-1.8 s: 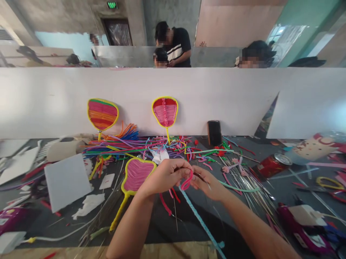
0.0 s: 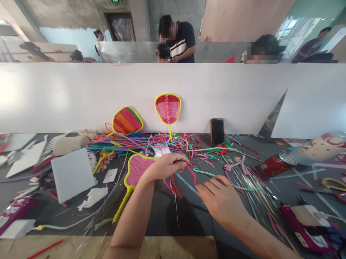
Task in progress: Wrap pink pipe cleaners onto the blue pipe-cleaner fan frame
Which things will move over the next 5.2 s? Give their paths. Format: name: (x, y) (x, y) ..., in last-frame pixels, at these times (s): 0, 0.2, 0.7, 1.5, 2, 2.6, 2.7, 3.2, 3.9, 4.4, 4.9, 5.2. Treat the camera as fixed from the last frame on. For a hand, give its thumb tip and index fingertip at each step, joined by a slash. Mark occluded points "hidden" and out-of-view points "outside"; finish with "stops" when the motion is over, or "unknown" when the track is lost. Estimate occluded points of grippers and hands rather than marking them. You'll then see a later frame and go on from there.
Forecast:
blue pipe-cleaner and wire fan frame: (192, 189) (189, 184) (203, 191) (202, 202) (203, 206) (174, 206) (161, 209) (149, 184) (158, 166) (159, 166) (165, 162) (174, 156)
long pink pipe cleaner: (195, 179) (193, 187) (198, 203) (209, 196) (215, 201) (203, 203) (210, 203) (210, 172) (226, 196) (231, 198) (219, 193) (218, 192)
left hand: (186, 163)/(188, 166) (187, 161)/(186, 169) (189, 162)/(188, 166) (187, 160)/(189, 158) (191, 156)/(193, 157) (192, 160)/(192, 163) (190, 163)/(191, 166) (199, 181)/(193, 182) (198, 173)/(191, 176) (200, 175)/(193, 177) (196, 178)/(194, 184) (187, 170)/(189, 172)
right hand: (199, 189)/(195, 189) (199, 195)/(195, 194) (203, 175)/(198, 176) (197, 172)/(197, 174) (201, 171)/(199, 174) (191, 173)/(191, 177) (193, 176)/(194, 181) (207, 169)/(205, 172) (196, 170)/(191, 168) (196, 170)/(197, 175) (196, 174)/(194, 177) (199, 166)/(198, 170)

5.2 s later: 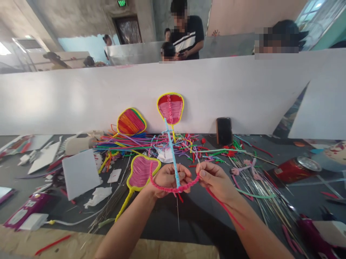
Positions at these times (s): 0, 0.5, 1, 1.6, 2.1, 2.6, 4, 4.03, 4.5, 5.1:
blue pipe-cleaner and wire fan frame: (174, 160) (202, 164) (219, 162) (215, 161) (226, 172) (225, 171) (199, 180) (199, 180) (230, 196) (193, 205)
long pink pipe cleaner: (220, 201) (230, 212) (217, 207) (217, 206) (216, 204) (215, 206) (228, 215) (229, 215) (210, 185) (219, 199)
left hand: (187, 174)/(189, 176) (183, 229)/(183, 230) (193, 171)/(195, 170) (190, 169)/(193, 168) (188, 168)/(192, 168) (185, 164)/(188, 165) (193, 175)/(195, 175) (193, 175)/(195, 174) (193, 180)/(197, 180) (183, 170)/(184, 173)
right hand: (200, 171)/(199, 175) (212, 169)/(210, 171) (201, 171)/(196, 169) (196, 170)/(192, 172) (196, 173)/(192, 172) (195, 170)/(190, 164) (204, 176)/(197, 172) (205, 176)/(197, 172) (209, 185)/(203, 182) (195, 177)/(193, 180)

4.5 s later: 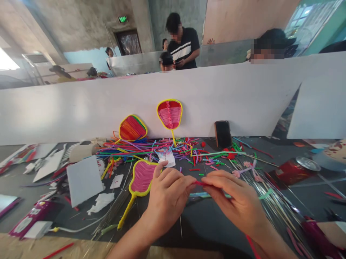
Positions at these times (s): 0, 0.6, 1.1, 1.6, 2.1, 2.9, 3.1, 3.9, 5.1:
blue pipe-cleaner and wire fan frame: (227, 195) (193, 206) (190, 199) (193, 215) (197, 213) (194, 215) (194, 216) (193, 208) (195, 223)
long pink pipe cleaner: (208, 186) (219, 200) (193, 181) (212, 229) (187, 199) (194, 179) (194, 180) (197, 172) (191, 210)
left hand: (192, 181)/(196, 182) (183, 172)/(184, 175) (183, 171)/(186, 174) (186, 178)/(185, 181) (188, 175)/(187, 179) (189, 179)/(189, 183) (189, 177)/(189, 182) (187, 173)/(189, 176) (193, 182)/(193, 186)
right hand: (207, 185)/(201, 183) (195, 178)/(193, 182) (198, 184)/(191, 182) (200, 184)/(196, 184) (188, 187)/(194, 189) (195, 177)/(194, 179) (197, 179)/(195, 183) (199, 175)/(196, 173) (192, 198)/(191, 203)

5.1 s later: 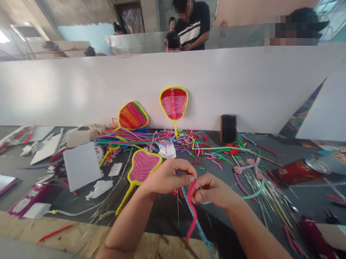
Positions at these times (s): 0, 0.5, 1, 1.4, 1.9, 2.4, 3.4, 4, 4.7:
blue pipe-cleaner and wire fan frame: (197, 222) (206, 215) (200, 206) (189, 189) (195, 199) (203, 216) (204, 217) (207, 210) (187, 178)
long pink pipe cleaner: (192, 207) (207, 198) (200, 175) (191, 175) (211, 207) (194, 215) (209, 214) (201, 177) (190, 186)
left hand: (196, 179)/(195, 182) (197, 179)/(196, 184) (193, 172)/(192, 178) (189, 167)/(189, 172) (190, 168)/(191, 170) (195, 174)/(191, 180) (200, 179)/(194, 187) (199, 177)/(193, 184) (191, 164)/(189, 172)
right hand: (195, 195)/(192, 199) (192, 185)/(194, 189) (202, 175)/(204, 181) (195, 183)/(191, 182) (200, 177)/(198, 184) (197, 183)/(193, 190) (198, 196)/(195, 200) (203, 172)/(204, 178) (198, 194)/(192, 191)

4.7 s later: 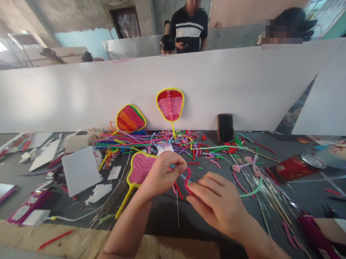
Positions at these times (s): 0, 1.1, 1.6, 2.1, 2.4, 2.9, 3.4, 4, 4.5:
blue pipe-cleaner and wire fan frame: (184, 178) (202, 226) (197, 181) (204, 188) (203, 188) (203, 209) (198, 199) (201, 186) (187, 184)
long pink pipe cleaner: (187, 186) (196, 217) (200, 213) (190, 194) (194, 183) (197, 191) (196, 176) (208, 209) (201, 211)
left hand: (188, 164)/(186, 172) (189, 175)/(195, 183) (186, 168)/(191, 173) (190, 177)/(193, 183) (187, 175)/(190, 183) (189, 180)/(188, 189) (186, 173)/(186, 181) (182, 165)/(182, 173) (189, 175)/(186, 176)
right hand: (194, 194)/(188, 191) (191, 192)/(188, 197) (196, 186)/(193, 183) (190, 187)/(193, 193) (194, 183)/(191, 183) (203, 190)/(192, 194) (201, 178)/(199, 181) (199, 181)/(192, 180) (192, 182)/(190, 186)

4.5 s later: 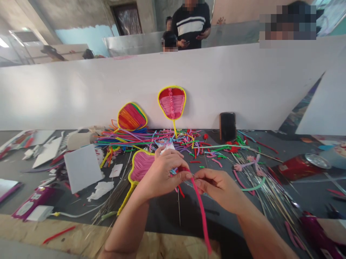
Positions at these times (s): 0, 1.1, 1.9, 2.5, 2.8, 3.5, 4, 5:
blue pipe-cleaner and wire fan frame: (189, 183) (181, 207) (199, 227) (206, 217) (207, 210) (209, 203) (205, 205) (202, 213)
long pink pipe cleaner: (203, 210) (199, 220) (192, 222) (194, 193) (195, 192) (197, 183) (200, 173) (194, 213)
left hand: (191, 174)/(188, 174) (197, 191)/(198, 191) (195, 202)/(197, 194) (189, 177)/(191, 180) (190, 177)/(191, 183) (189, 176)/(189, 183) (189, 172)/(188, 180) (189, 173)/(188, 180)
right hand: (195, 180)/(192, 185) (206, 230)/(192, 230) (198, 218)/(180, 217) (197, 200)/(190, 204) (197, 193)/(192, 194) (196, 174)/(195, 179) (206, 169)/(203, 170) (196, 180)/(193, 183)

